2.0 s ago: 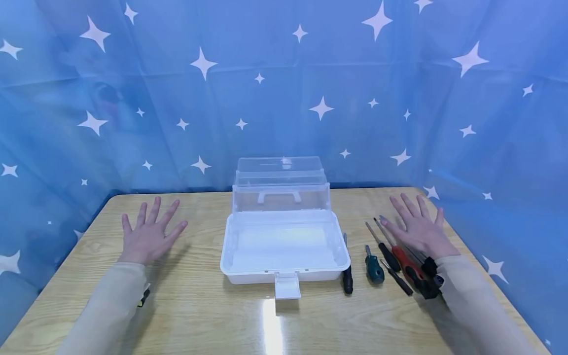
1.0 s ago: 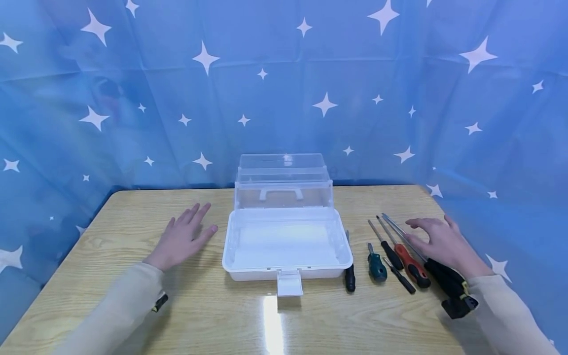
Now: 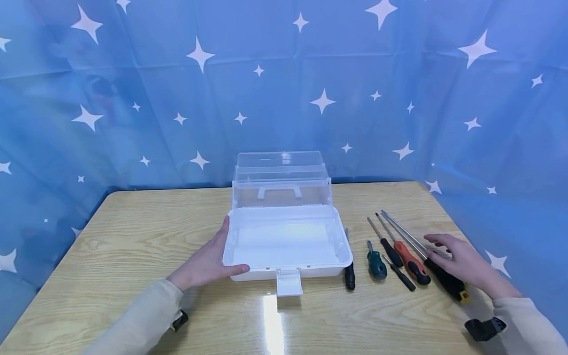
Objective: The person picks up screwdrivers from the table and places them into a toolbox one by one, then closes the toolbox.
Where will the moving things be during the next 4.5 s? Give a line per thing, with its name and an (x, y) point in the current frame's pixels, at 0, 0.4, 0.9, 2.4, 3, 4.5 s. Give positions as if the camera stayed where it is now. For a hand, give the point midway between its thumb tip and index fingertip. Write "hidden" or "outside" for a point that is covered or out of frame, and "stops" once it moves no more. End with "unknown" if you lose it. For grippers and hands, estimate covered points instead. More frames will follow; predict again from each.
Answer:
slim black and yellow screwdriver: (421, 247) (421, 247) (420, 246) (420, 239) (419, 232) (392, 209)
right hand: (432, 245) (442, 254) (434, 256) (437, 246) (437, 237) (411, 213)

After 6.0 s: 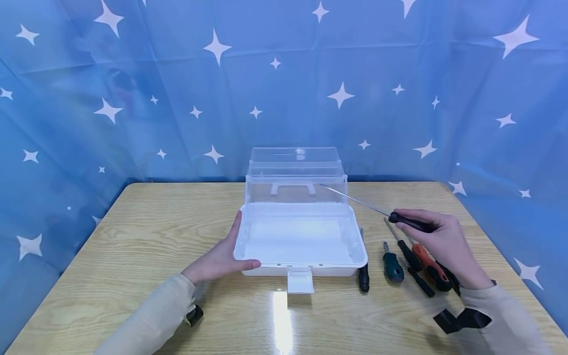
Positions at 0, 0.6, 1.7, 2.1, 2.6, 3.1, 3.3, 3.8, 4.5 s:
slim black and yellow screwdriver: (382, 213) (359, 226) (338, 239) (334, 239) (324, 238) (312, 245) (309, 248) (307, 252) (302, 257)
right hand: (405, 218) (385, 230) (364, 242) (360, 241) (350, 240) (336, 247) (333, 250) stops

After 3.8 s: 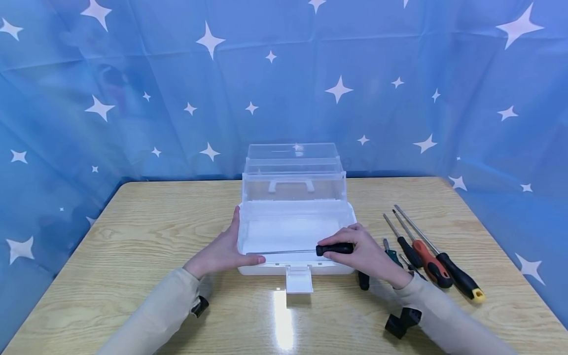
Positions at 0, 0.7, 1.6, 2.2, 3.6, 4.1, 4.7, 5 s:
right hand: (330, 251) (332, 249) (366, 233) (381, 233) (424, 238) (434, 241) (443, 247) (446, 252)

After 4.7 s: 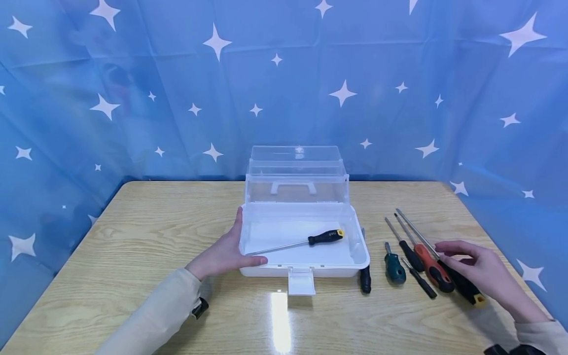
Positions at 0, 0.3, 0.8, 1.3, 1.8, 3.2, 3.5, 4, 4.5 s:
large black and yellow screwdriver: (441, 260) (441, 260) (441, 260) (442, 260) (440, 258) (442, 241) (438, 238) (432, 237) (433, 236)
right hand: (445, 252) (448, 257) (455, 261) (456, 264) (455, 263) (458, 248) (453, 245) (448, 245) (453, 243)

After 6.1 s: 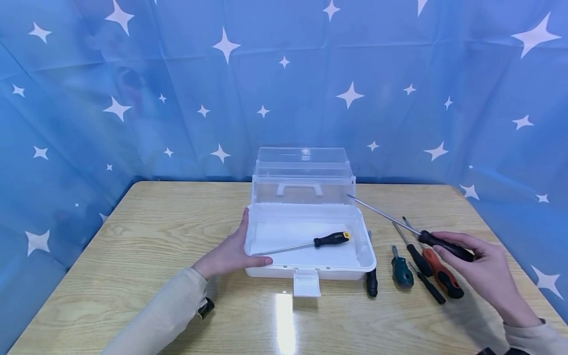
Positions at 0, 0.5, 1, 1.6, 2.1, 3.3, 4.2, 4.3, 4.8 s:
large black and yellow screwdriver: (416, 233) (399, 236) (383, 240) (369, 244) (354, 247) (321, 250) (310, 259) stops
right hand: (443, 241) (426, 243) (412, 247) (397, 250) (383, 252) (348, 251) (347, 252) (352, 249) (385, 241)

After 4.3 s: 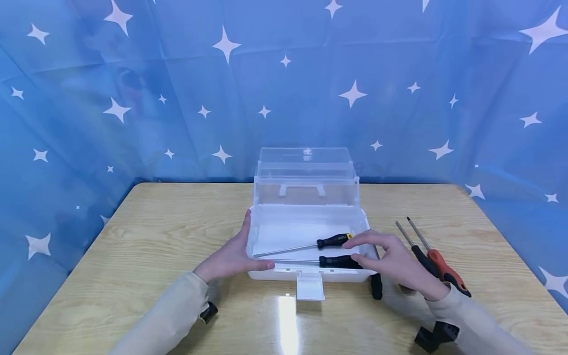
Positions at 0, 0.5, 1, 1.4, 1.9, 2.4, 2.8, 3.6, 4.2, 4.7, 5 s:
right hand: (356, 251) (390, 243) (401, 243) (414, 238) (429, 239) (436, 240) (439, 245) (444, 257) (445, 259) (450, 257) (452, 255)

